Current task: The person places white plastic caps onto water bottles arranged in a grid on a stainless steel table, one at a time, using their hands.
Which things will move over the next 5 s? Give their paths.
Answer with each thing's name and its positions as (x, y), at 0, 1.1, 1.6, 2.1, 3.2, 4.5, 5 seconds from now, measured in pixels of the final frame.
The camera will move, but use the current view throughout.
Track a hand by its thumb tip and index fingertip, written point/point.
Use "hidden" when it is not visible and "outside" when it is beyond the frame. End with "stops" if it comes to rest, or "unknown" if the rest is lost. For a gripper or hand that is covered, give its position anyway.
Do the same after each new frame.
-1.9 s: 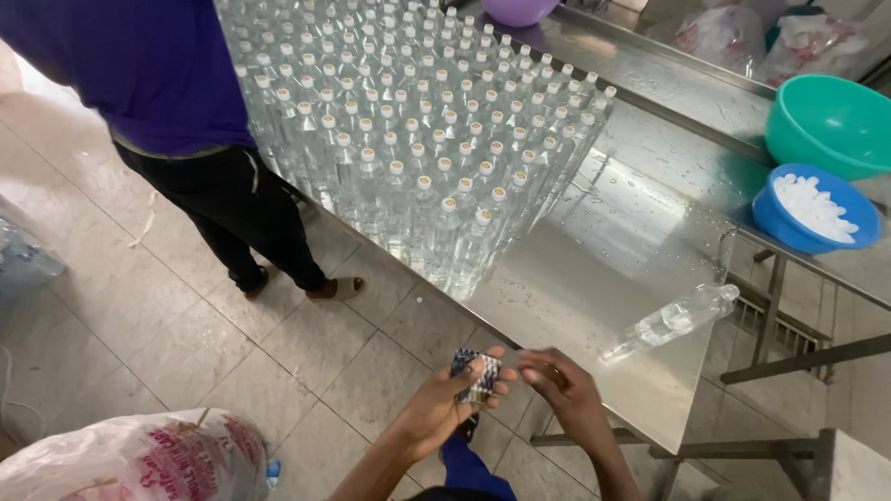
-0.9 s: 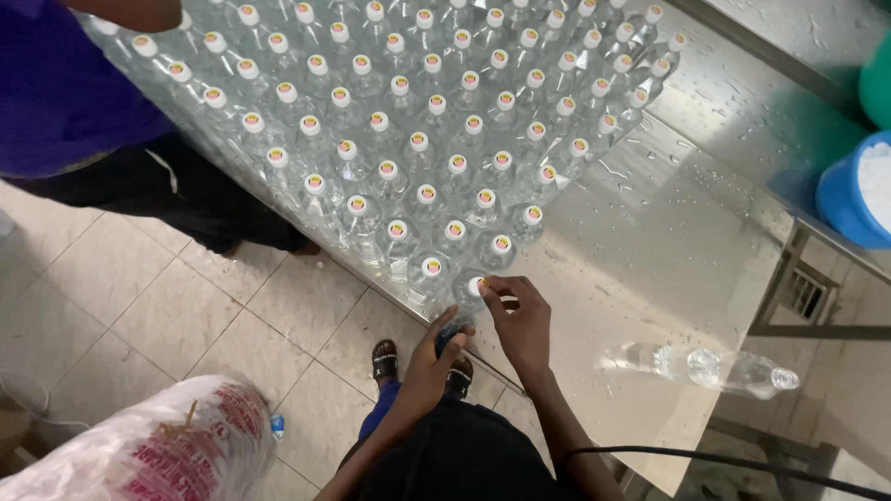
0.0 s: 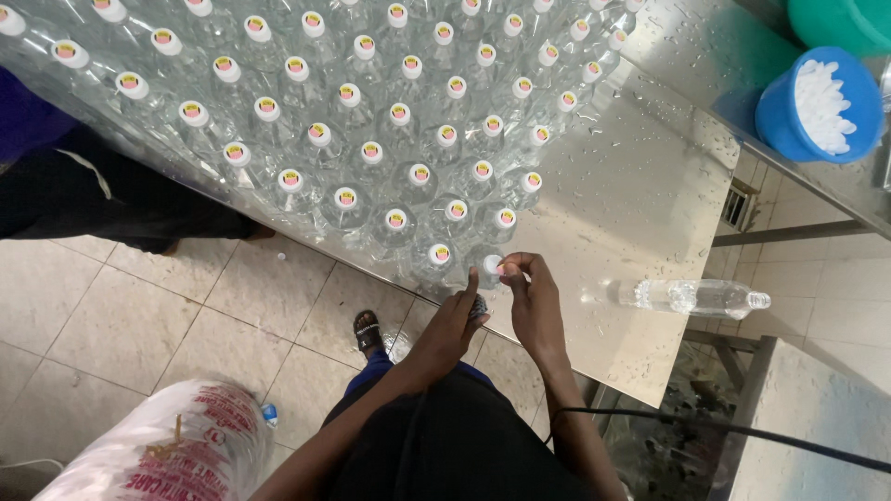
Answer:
stack of dark printed plastic cap seals: (476, 308) (483, 309) (487, 310) (480, 335) (553, 349) (477, 333) (470, 334)
left hand: (488, 315)/(473, 270) (496, 317)/(476, 271) (502, 321)/(481, 272) (490, 331)/(495, 318) (568, 336)/(577, 337) (482, 323)/(494, 302) (472, 326)/(486, 301)
right hand: (511, 262)/(507, 264) (493, 266)/(505, 257) (510, 251)/(503, 250) (498, 304)/(506, 271) (577, 328)/(573, 310) (506, 286)/(517, 260) (504, 287)/(512, 257)

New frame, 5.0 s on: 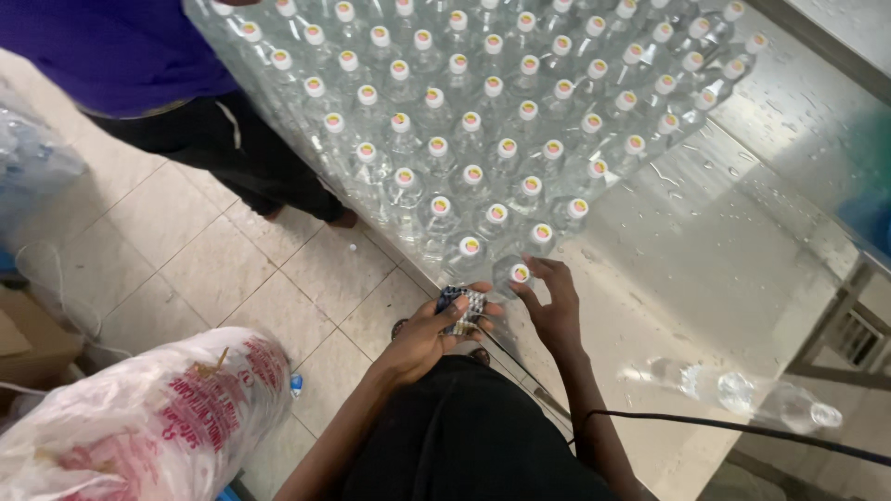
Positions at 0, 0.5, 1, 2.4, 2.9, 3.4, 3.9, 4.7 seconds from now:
stack of dark printed plastic cap seals: (461, 309) (452, 303) (459, 296) (457, 298) (482, 311) (460, 303) (453, 304) (452, 306)
left hand: (463, 299)/(487, 287) (452, 291)/(478, 277) (458, 284)/(484, 273) (459, 286)/(483, 276) (496, 305)/(521, 297) (465, 294)/(485, 281) (457, 294)/(479, 281) (465, 302)/(489, 293)
right hand: (511, 284)/(526, 258) (502, 288)/(522, 260) (498, 289)/(513, 257) (521, 289)/(536, 262) (507, 307)/(510, 285) (547, 221)/(544, 207) (532, 248)/(547, 234) (472, 305)/(472, 280)

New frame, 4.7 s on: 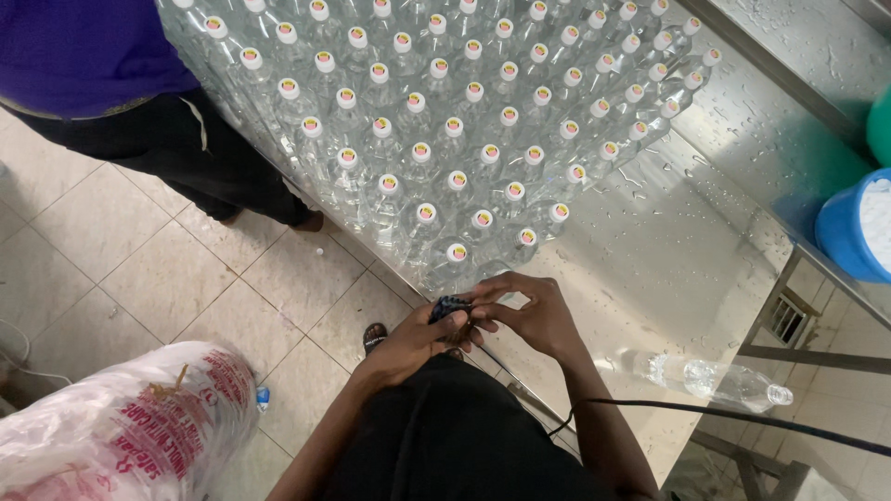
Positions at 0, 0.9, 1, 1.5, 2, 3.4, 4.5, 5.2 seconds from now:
stack of dark printed plastic cap seals: (450, 315) (379, 299) (377, 297) (373, 289) (423, 300) (492, 272) (402, 244) (426, 244)
left hand: (464, 311)/(485, 299) (377, 288)/(401, 272) (376, 287)/(402, 272) (375, 277)/(403, 267) (431, 297)/(459, 292) (502, 265)/(514, 255) (406, 233)/(429, 221) (432, 235)/(451, 226)
right hand: (473, 313)/(472, 288) (451, 263)/(449, 247) (451, 263)/(452, 249) (435, 264)/(433, 233) (449, 302)/(448, 277) (559, 236)/(567, 228) (483, 207)/(472, 197) (459, 233)/(457, 208)

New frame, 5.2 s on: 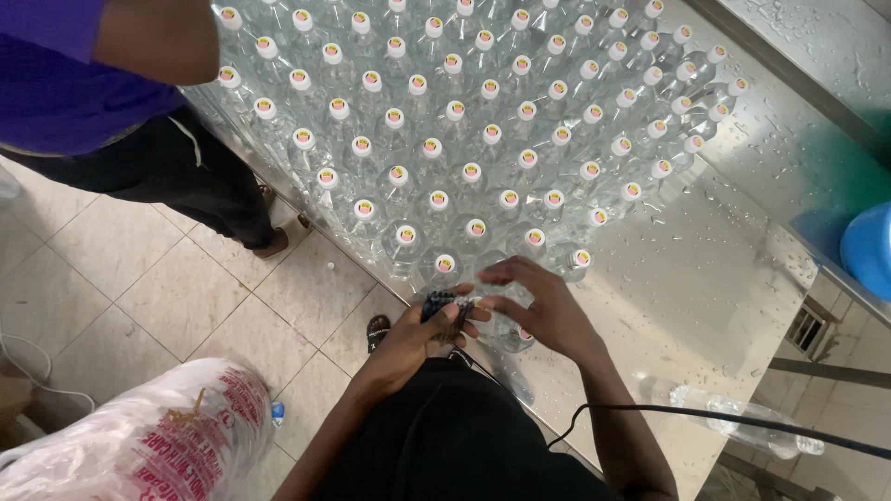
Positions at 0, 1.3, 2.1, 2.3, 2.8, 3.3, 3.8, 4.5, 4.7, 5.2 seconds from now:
stack of dark printed plastic cap seals: (447, 312) (385, 303) (424, 320) (434, 315) (414, 312) (424, 310) (445, 317) (414, 308) (406, 306) (408, 302)
left hand: (454, 306)/(472, 290) (386, 293)/(405, 274) (440, 319)/(461, 303) (442, 311)/(461, 290) (418, 303)/(439, 282) (428, 303)/(449, 282) (457, 321)/(477, 313) (419, 297)/(441, 278) (411, 297)/(432, 277) (412, 294)/(434, 274)
right hand: (482, 305)/(479, 278) (440, 276)/(449, 268) (453, 321)/(447, 297) (489, 290)/(484, 267) (536, 246)/(530, 229) (530, 256)/(530, 218) (468, 322)/(465, 303) (470, 222)/(463, 207) (472, 218)/(459, 206) (465, 239)/(461, 211)

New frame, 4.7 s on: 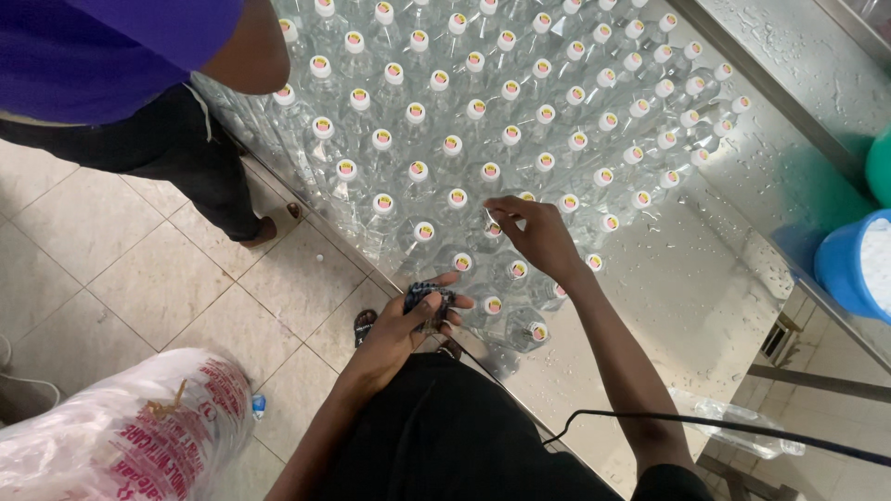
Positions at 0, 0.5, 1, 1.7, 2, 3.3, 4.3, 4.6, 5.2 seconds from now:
stack of dark printed plastic cap seals: (429, 303) (430, 299) (454, 299) (449, 308) (439, 309) (490, 316) (484, 327) (483, 327) (491, 327)
left hand: (437, 294)/(454, 275) (437, 291)/(456, 272) (463, 294)/(485, 290) (457, 298)/(474, 280) (447, 298)/(463, 281) (504, 321)/(518, 321) (496, 319)/(509, 304) (496, 318)/(507, 308) (505, 318)/(515, 306)
right hand: (496, 217)/(483, 205) (486, 238)/(483, 210) (470, 311)/(468, 281) (575, 193)/(569, 179) (575, 207)/(573, 192) (514, 327)/(515, 306) (636, 214)/(643, 190) (622, 229)/(624, 221) (614, 231)/(624, 215)

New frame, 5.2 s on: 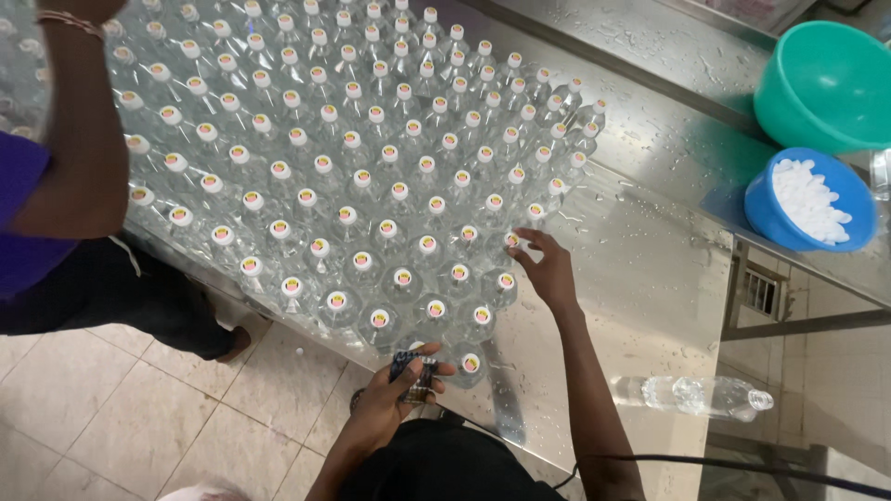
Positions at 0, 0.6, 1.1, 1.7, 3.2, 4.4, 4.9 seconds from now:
stack of dark printed plastic cap seals: (412, 374) (412, 367) (397, 378) (287, 393) (281, 371) (234, 292) (266, 281)
left hand: (418, 362)/(436, 347) (415, 355)/(436, 340) (407, 375)/(435, 367) (279, 379)/(309, 356) (276, 355)/(311, 337) (235, 277)/(272, 272) (268, 266)/(304, 262)
right hand: (509, 250)/(516, 233) (498, 260)/(504, 232) (419, 368)/(410, 355) (315, 286)/(304, 281) (312, 319)/(304, 288) (332, 244)/(325, 236) (326, 258)/(324, 234)

